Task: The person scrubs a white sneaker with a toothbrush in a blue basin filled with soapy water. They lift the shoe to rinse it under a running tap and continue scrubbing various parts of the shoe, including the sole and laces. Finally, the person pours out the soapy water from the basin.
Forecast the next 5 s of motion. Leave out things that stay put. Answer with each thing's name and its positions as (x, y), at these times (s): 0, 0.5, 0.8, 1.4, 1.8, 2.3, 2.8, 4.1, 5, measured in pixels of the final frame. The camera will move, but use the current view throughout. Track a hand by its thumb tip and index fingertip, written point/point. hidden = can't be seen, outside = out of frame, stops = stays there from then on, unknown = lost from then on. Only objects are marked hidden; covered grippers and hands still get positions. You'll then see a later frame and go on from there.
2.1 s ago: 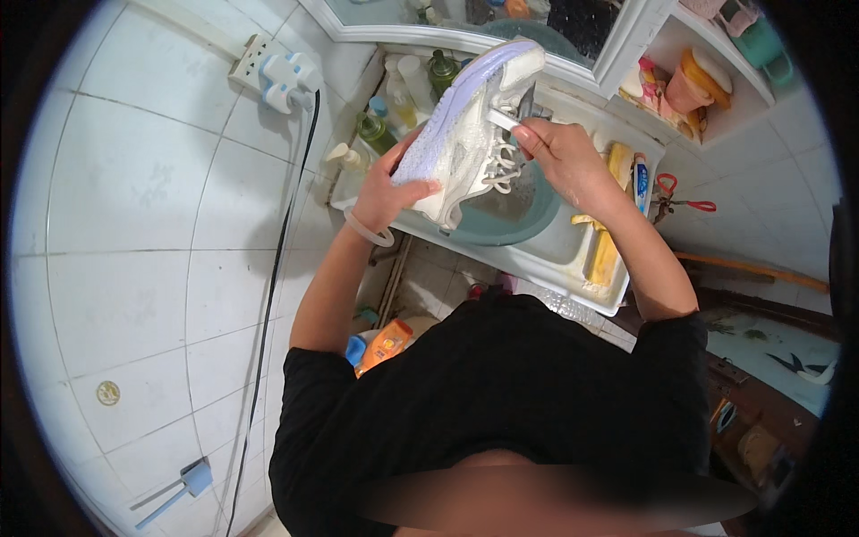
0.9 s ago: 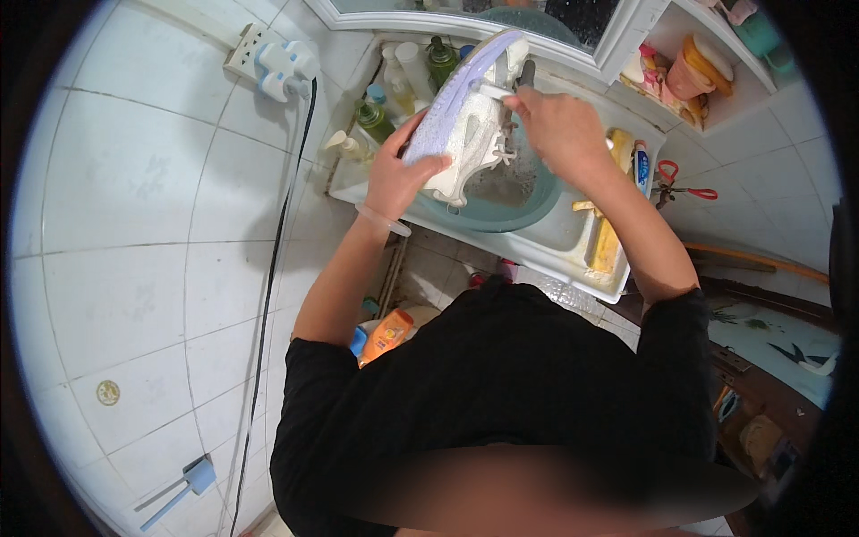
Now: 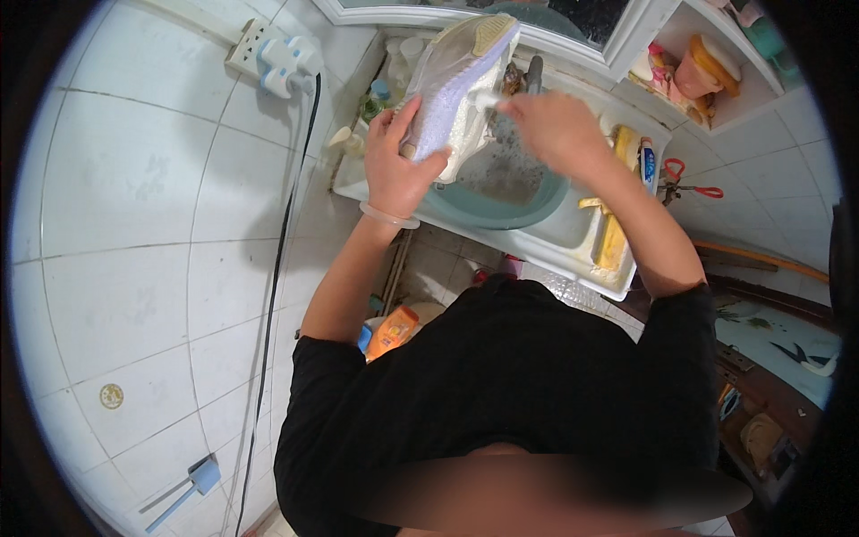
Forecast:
white sneaker with lavender sole: (459, 97) (460, 114) (467, 128) (477, 128) (465, 119) (459, 107) (453, 108) (453, 99) (461, 105)
white scrubbing toothbrush: (511, 107) (536, 63) (558, 60) (561, 86) (560, 61) (551, 63) (551, 61) (547, 71) (532, 68)
left hand: (444, 152)/(418, 100) (438, 162)/(422, 119) (426, 178)/(421, 133) (431, 176)/(426, 130) (415, 179)/(415, 133) (424, 169)/(415, 119) (419, 173)/(403, 120) (381, 131)/(447, 125) (401, 143)/(436, 141)
right hand: (514, 97)/(531, 115) (532, 52)/(547, 70) (544, 52)/(559, 67) (541, 65)/(551, 89) (551, 52)/(567, 93) (533, 59)/(559, 101) (531, 57)/(563, 100) (519, 38)/(556, 74) (500, 47)/(540, 85)

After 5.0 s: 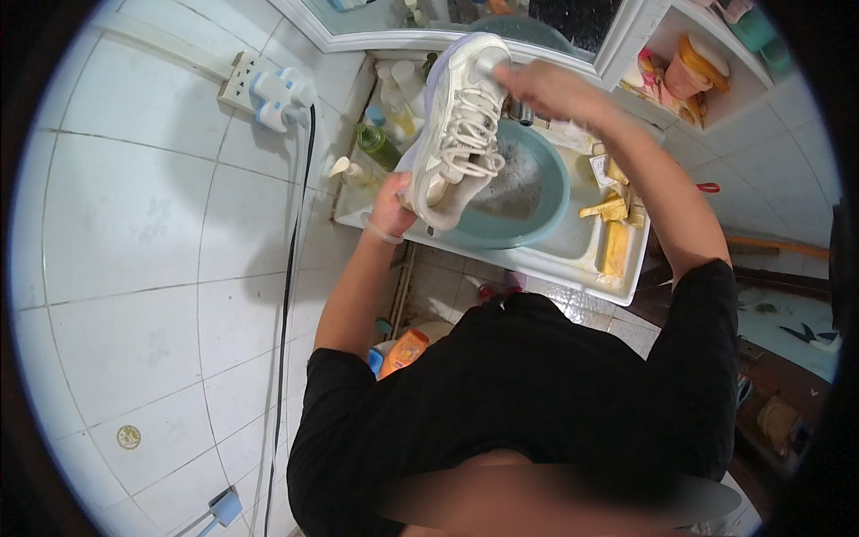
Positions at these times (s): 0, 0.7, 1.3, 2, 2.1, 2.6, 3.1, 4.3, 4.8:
white sneaker with lavender sole: (456, 129) (462, 135) (460, 130) (433, 129) (440, 128) (443, 131) (436, 123) (464, 126) (471, 136)
white scrubbing toothbrush: (526, 89) (524, 100) (535, 95) (520, 120) (520, 97) (516, 114) (508, 165) (515, 182) (534, 157)
left hand: (400, 172)/(434, 167) (412, 174)/(435, 153) (401, 172)/(449, 162) (410, 172)/(455, 166) (409, 172)/(457, 166) (412, 171)/(465, 168) (402, 169)/(457, 156) (425, 170)/(446, 147) (437, 169)/(458, 152)
right hand: (493, 70)/(535, 105) (498, 76)/(529, 110) (504, 84)/(536, 121) (495, 88)/(522, 132) (494, 87)/(520, 131) (491, 111)/(523, 150) (485, 150)/(523, 183) (518, 198)/(514, 190) (515, 174)/(516, 170)

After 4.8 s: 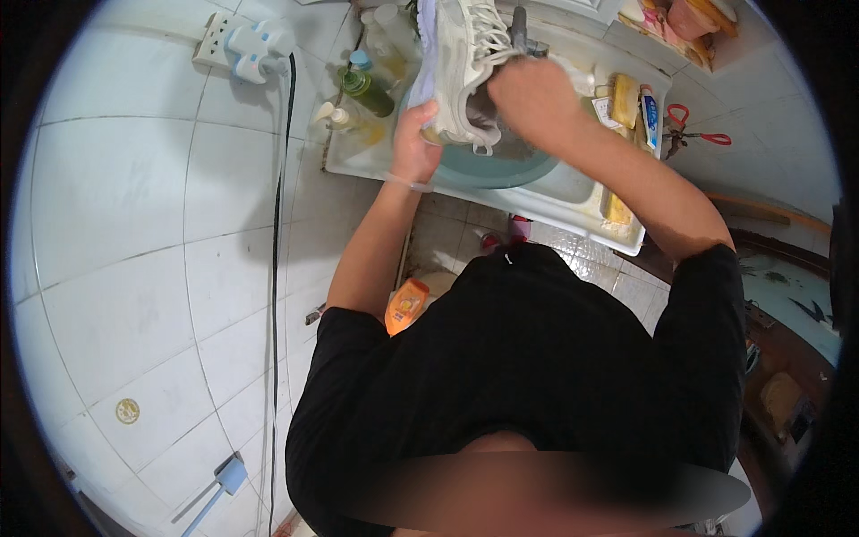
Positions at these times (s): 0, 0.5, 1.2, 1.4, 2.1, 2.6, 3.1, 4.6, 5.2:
white sneaker with lavender sole: (460, 67) (480, 66) (434, 81) (443, 95) (455, 99) (443, 99) (416, 92) (435, 76) (433, 55)
white scrubbing toothbrush: (530, 86) (523, 103) (543, 92) (497, 130) (527, 134) (520, 149) (509, 163) (515, 157) (522, 127)
left hand: (425, 101)/(448, 84) (437, 91)/(461, 81) (401, 94)/(433, 91) (414, 103)/(451, 97) (424, 113)/(474, 113) (412, 114)/(457, 107) (403, 125)/(436, 105) (427, 112)/(435, 86) (454, 91)/(423, 70)
right hand: (510, 104)/(511, 100) (492, 118)/(500, 115) (532, 98)/(531, 95) (493, 131)/(497, 128) (517, 135)/(521, 133) (503, 150)/(508, 149) (501, 164)/(508, 160) (505, 162)/(519, 163) (521, 134)/(528, 133)

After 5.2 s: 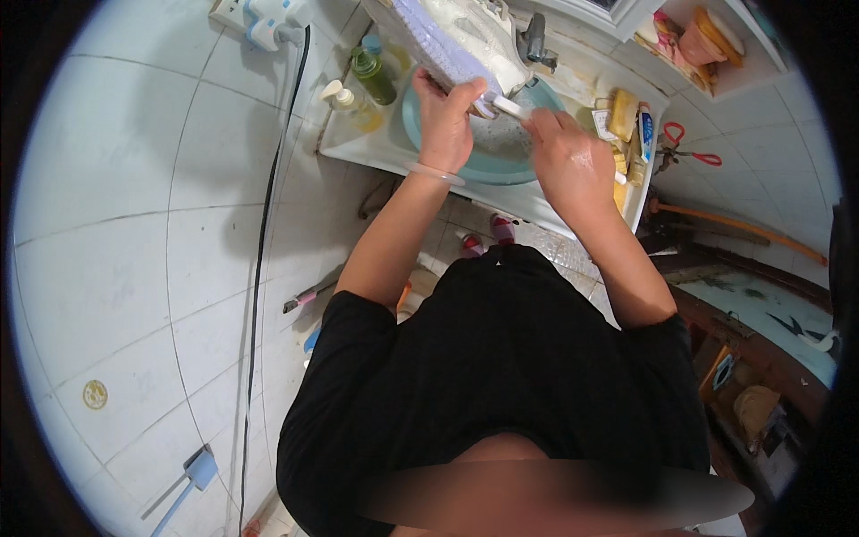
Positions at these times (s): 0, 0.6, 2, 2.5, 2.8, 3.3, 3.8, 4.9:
white sneaker with lavender sole: (456, 44) (445, 37) (468, 38) (478, 46) (483, 49) (470, 46) (473, 48) (446, 60)
white scrubbing toothbrush: (537, 124) (546, 119) (560, 115) (572, 122) (562, 121) (546, 123) (530, 132) (521, 105)
left hand: (475, 81)/(441, 58) (477, 73)/(441, 58) (471, 66)/(476, 49) (462, 61)/(489, 48) (466, 64)/(495, 54) (465, 71)/(481, 59) (450, 62)/(471, 51) (426, 82)/(462, 61)
right hand: (536, 130)/(542, 130) (542, 127)/(549, 127) (560, 114)/(565, 113) (563, 121)/(569, 123) (559, 126)/(558, 120) (551, 127)/(552, 121) (522, 134)/(529, 133) (487, 106)/(502, 103)

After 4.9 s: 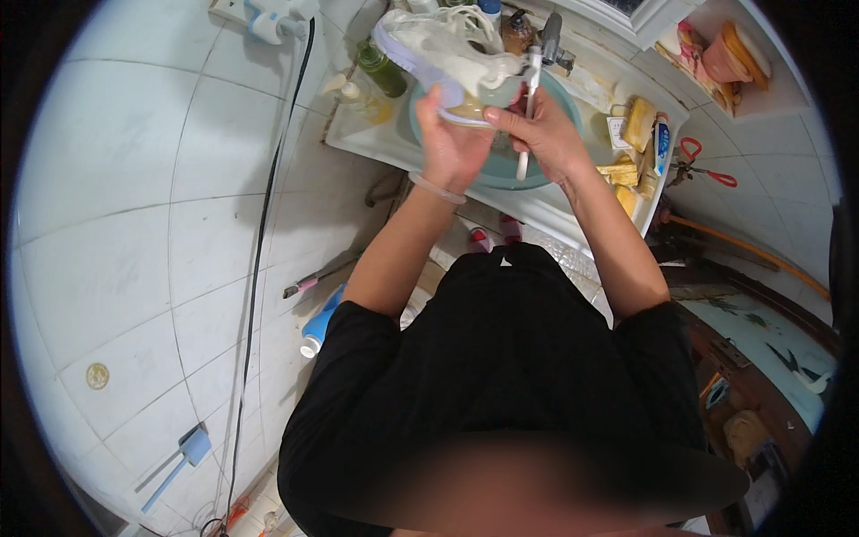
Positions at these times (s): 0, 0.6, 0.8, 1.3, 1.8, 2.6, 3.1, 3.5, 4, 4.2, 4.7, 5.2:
white sneaker with lavender sole: (452, 60) (476, 98) (480, 92) (487, 76) (478, 64) (476, 62) (490, 69) (488, 71) (486, 70) (481, 70) (495, 76) (487, 84)
white scrubbing toothbrush: (529, 113) (535, 129) (553, 116) (537, 123) (543, 129) (534, 122) (542, 114) (530, 142) (538, 127) (534, 135) (533, 147) (616, 186)
left hand: (429, 83)/(470, 62) (463, 109)/(479, 105) (466, 101)/(482, 101) (482, 92)/(490, 97) (489, 83)/(468, 81) (488, 85)/(463, 77) (471, 83)/(489, 79) (463, 87)/(479, 81) (466, 87)/(472, 77) (470, 87)/(462, 72) (462, 78)/(484, 71) (453, 94)/(478, 85)
right hand: (492, 112)/(510, 108) (525, 114)/(519, 117) (538, 95)/(527, 97) (530, 122)/(535, 118) (539, 129)/(536, 122) (536, 130)/(532, 123) (531, 109)/(538, 119) (521, 135)/(532, 146) (527, 123)/(537, 133) (524, 124)/(536, 139) (525, 137)/(539, 158) (613, 188)/(613, 189)

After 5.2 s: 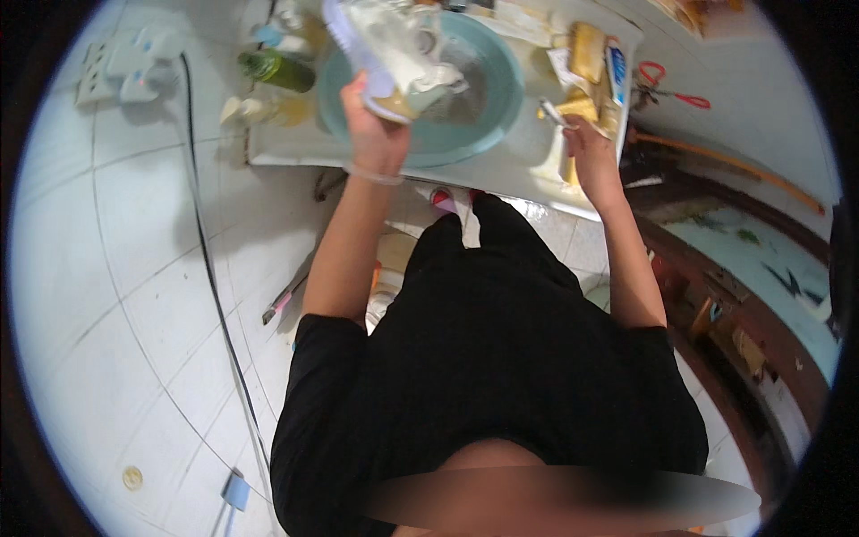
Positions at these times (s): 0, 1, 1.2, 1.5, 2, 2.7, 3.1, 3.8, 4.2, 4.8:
white sneaker with lavender sole: (391, 54) (393, 72) (392, 73) (392, 71) (395, 71) (393, 66) (399, 71) (419, 72) (417, 73) (397, 74)
white scrubbing toothbrush: (570, 129) (615, 162) (613, 168) (611, 159) (617, 151) (524, 142) (509, 141) (513, 139) (510, 157) (510, 155)
left hand: (353, 78)/(382, 57) (362, 93)/(389, 76) (362, 92)/(387, 75) (365, 92)/(389, 74) (366, 90)/(390, 74) (397, 97)/(400, 83) (392, 98)/(395, 82) (396, 99)/(417, 82) (395, 100)/(416, 86) (408, 103)/(391, 86)
right hand: (567, 132)/(567, 132) (603, 156)/(606, 160) (600, 160)/(604, 163) (601, 152)/(604, 156) (603, 150)/(605, 154) (516, 141)/(526, 143) (496, 138)/(504, 138) (498, 147)/(506, 143) (508, 160)/(510, 157) (490, 154)/(503, 152)

